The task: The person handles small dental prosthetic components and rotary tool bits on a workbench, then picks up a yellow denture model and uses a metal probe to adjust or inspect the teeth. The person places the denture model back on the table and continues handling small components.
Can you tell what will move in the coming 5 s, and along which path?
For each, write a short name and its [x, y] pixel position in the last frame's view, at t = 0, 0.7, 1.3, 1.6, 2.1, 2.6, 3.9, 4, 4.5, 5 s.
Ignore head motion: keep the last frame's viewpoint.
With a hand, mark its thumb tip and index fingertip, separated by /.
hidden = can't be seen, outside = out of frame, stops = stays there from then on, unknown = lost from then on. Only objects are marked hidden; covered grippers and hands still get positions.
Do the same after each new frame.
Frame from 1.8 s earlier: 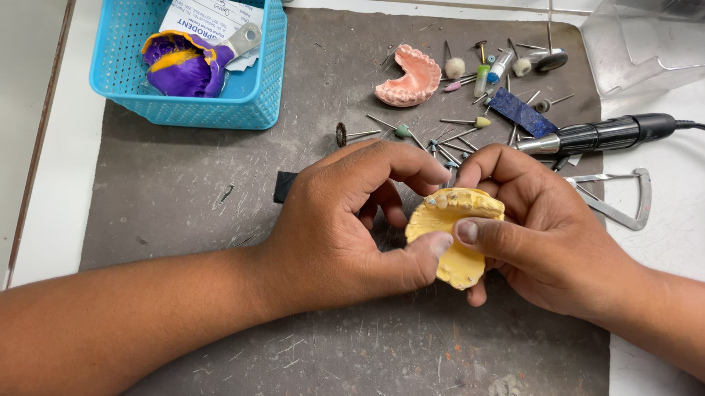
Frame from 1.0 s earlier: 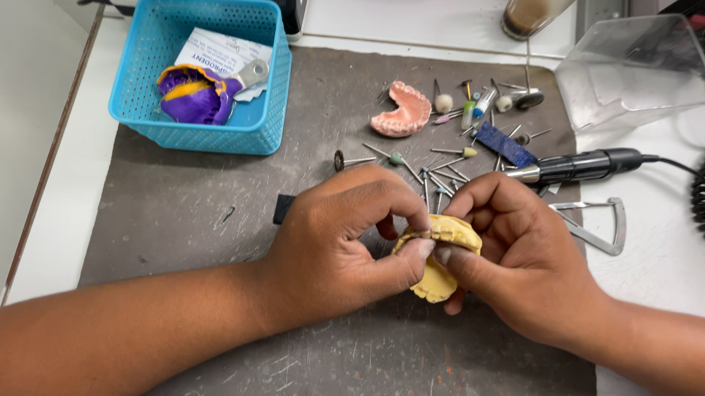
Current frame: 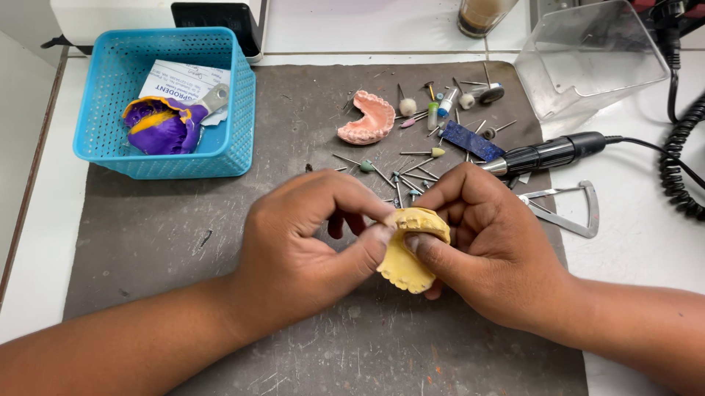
yellow dental model: [412, 247] [417, 242] [411, 244] [412, 245] [408, 247] [398, 231] [415, 231] [411, 235] [407, 243] [412, 246]
left hand: [381, 233]/[377, 214] [399, 238]/[392, 210] [386, 237]/[379, 201] [390, 239]/[382, 209] [387, 235]/[387, 207] [371, 221]/[374, 195] [378, 216]/[406, 195] [378, 215]/[406, 198] [375, 210]/[416, 205] [392, 249]/[412, 210]
right hand: [418, 241]/[423, 214] [423, 239]/[417, 203] [433, 247]/[427, 206] [431, 246]/[425, 205] [431, 256]/[429, 211] [433, 257]/[426, 197] [424, 219]/[437, 193] [418, 220]/[434, 193] [425, 236]/[429, 199] [431, 239]/[430, 191]

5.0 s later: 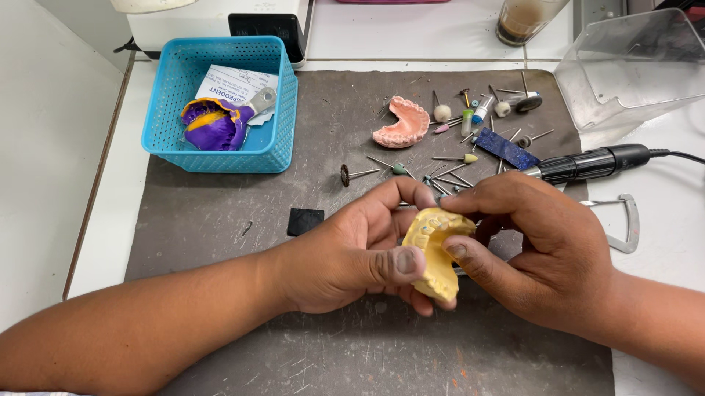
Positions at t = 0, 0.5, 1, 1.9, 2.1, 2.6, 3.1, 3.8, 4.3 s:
yellow dental model: [436, 251] [406, 215] [403, 221] [401, 217] [404, 216] [382, 217] [385, 272] [411, 269] [394, 233]
left hand: [415, 252]/[437, 216] [428, 276]/[395, 177] [428, 272]/[388, 194] [423, 265]/[386, 200] [426, 262]/[391, 194] [409, 258]/[371, 176] [400, 309]/[381, 234] [360, 254]/[433, 228] [369, 223]/[407, 189]
right hand: [455, 245]/[456, 198] [458, 269]/[473, 201] [445, 306]/[429, 224] [458, 293]/[462, 199] [463, 292]/[448, 213] [434, 319]/[407, 222] [489, 332]/[595, 212] outside [419, 241]/[422, 193]

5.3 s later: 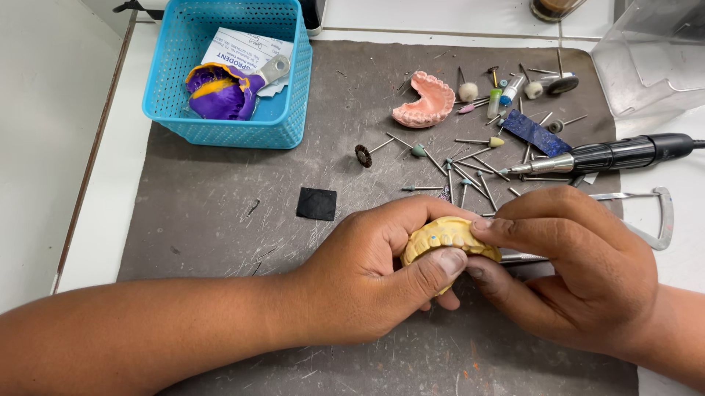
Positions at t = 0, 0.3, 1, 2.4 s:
yellow dental model: [447, 244] [450, 251] [443, 246] [421, 253]
left hand: [457, 255]/[482, 233] [462, 275]/[483, 234] [437, 285]/[476, 240] [435, 283]/[478, 209]
right hand: [470, 265]/[492, 224] [478, 267]/[490, 233] [473, 268]/[489, 244] [460, 271]/[471, 221]

